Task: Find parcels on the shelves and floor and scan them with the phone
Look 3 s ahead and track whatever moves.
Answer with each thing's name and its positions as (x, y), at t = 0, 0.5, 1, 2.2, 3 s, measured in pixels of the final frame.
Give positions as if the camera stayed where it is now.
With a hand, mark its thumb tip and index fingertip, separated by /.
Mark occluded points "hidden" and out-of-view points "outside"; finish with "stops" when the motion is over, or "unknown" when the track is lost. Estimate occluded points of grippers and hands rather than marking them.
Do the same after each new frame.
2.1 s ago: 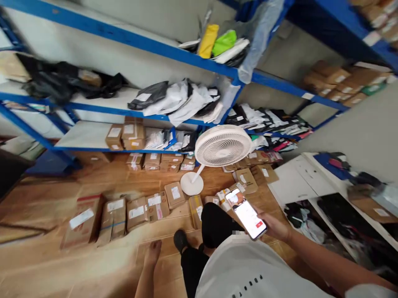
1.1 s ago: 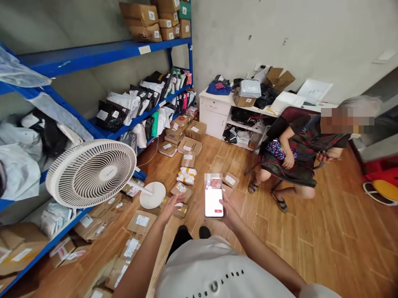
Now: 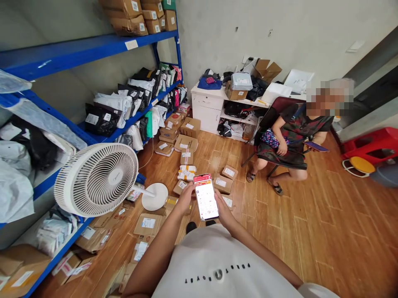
left hand: (198, 185)/(202, 183) (206, 213)/(202, 182) (203, 210)/(203, 182) (204, 217)/(205, 187) (201, 215)/(199, 186)
right hand: (214, 194)/(208, 190) (213, 194)/(208, 188) (212, 201)/(208, 188) (216, 186)/(209, 186) (217, 212)/(210, 193)

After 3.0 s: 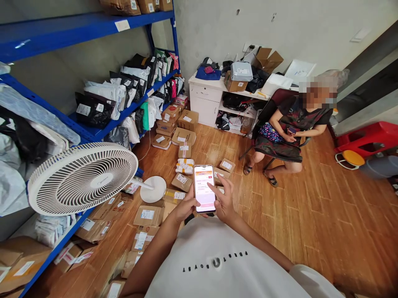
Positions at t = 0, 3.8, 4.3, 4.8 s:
smartphone: (205, 189) hidden outside hidden

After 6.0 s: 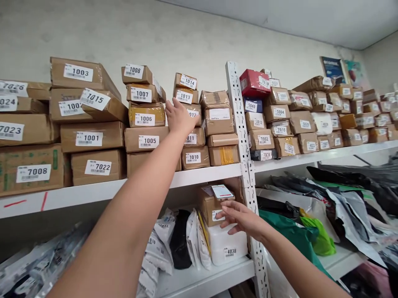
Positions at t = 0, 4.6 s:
right hand: (221, 205)/(221, 205) (208, 124)/(212, 123)

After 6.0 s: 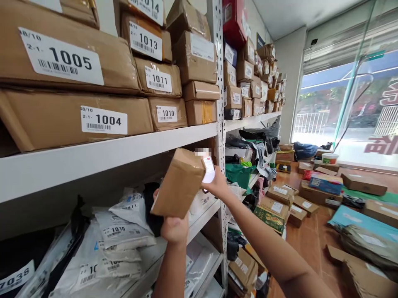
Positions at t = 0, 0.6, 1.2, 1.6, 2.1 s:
smartphone: (207, 166) (205, 163) (198, 152) (189, 147) (188, 148)
right hand: (200, 184)/(209, 169) (198, 178)/(207, 165) (194, 175)/(200, 158) (191, 159)/(195, 151) (194, 158)/(196, 152)

